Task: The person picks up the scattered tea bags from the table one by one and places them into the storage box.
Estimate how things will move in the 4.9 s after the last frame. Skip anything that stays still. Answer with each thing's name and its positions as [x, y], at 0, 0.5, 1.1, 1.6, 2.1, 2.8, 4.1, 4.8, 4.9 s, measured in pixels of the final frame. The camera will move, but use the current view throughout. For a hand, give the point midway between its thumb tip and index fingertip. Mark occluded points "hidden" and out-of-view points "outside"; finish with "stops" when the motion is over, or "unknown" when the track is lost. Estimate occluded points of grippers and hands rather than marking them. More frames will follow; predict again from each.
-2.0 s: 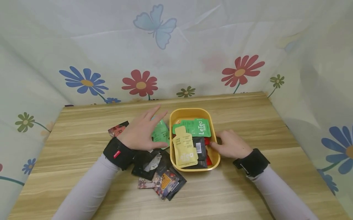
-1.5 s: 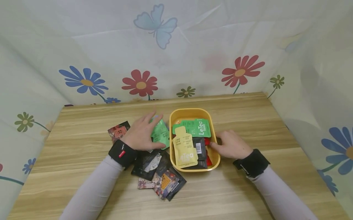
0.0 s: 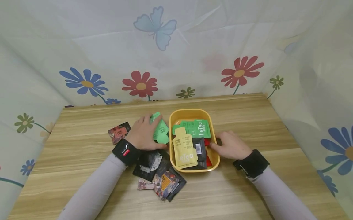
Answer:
green LeTea sachet: [160, 129] [157, 121] [188, 131] [195, 137] [200, 145] stops
left hand: [167, 129] [166, 122] [196, 133] [202, 141] [200, 142] [166, 127] [164, 130] stops

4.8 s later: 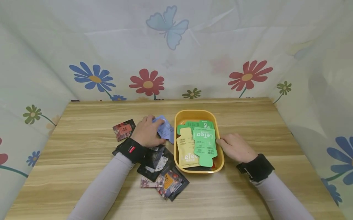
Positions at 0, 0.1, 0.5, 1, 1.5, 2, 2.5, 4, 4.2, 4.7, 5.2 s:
blue LeTea sachet: [165, 129] [165, 129] [167, 131] [166, 131] [165, 131] [161, 119] [186, 129] [190, 143] stops
black tea packet with green label: hidden hidden hidden hidden hidden hidden hidden [135, 147] [135, 147] [134, 143] [148, 132]
left hand: [168, 130] [168, 130] [171, 129] [169, 127] [164, 119] [160, 106] [188, 110] [141, 145] [140, 145] [139, 142] [152, 131]

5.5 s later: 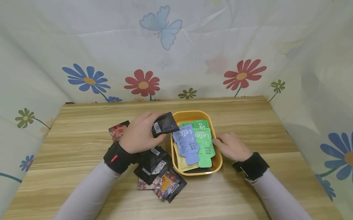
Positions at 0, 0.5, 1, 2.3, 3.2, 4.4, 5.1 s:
black tea packet with green label: [164, 125] [187, 117] [188, 121] stops
black tea packet with barcode: hidden [121, 151] hidden [127, 148] [143, 135] [191, 138] [191, 138]
left hand: [168, 124] [189, 118] [169, 123] [135, 145] [153, 135] [197, 133] [154, 130]

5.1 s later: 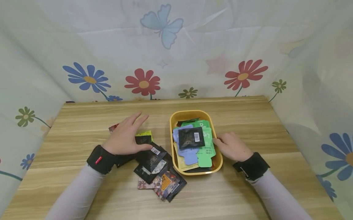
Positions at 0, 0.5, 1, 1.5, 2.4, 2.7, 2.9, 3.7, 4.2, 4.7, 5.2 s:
black tea packet with red label: [113, 128] [113, 128] [122, 129] [122, 130] [120, 122] [118, 123] [119, 123] [162, 119] [188, 125] [184, 127] [184, 127]
left hand: [154, 130] [134, 126] [128, 127] [128, 126] [122, 123] [119, 125] [120, 125] [165, 124] [192, 127] [182, 128] [158, 140]

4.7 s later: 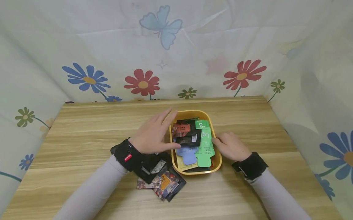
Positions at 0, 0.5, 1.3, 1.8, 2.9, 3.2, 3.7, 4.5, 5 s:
black tea packet with barcode: hidden hidden [129, 149] [129, 145] [191, 149] [194, 158] stops
left hand: [181, 128] [157, 140] [137, 145] [137, 143] [197, 150] [206, 152] [171, 149] [132, 148] [132, 148]

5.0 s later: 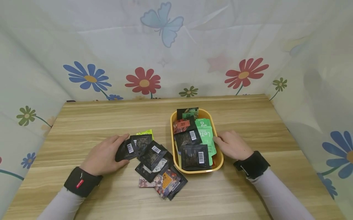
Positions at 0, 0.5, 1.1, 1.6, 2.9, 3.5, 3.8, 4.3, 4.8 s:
black tea packet with barcode: [127, 150] [130, 144] [171, 128] [199, 119] [197, 125] stops
left hand: [133, 147] [136, 143] [176, 126] [204, 119] [161, 147] [161, 151] [161, 149] [160, 148] [158, 147]

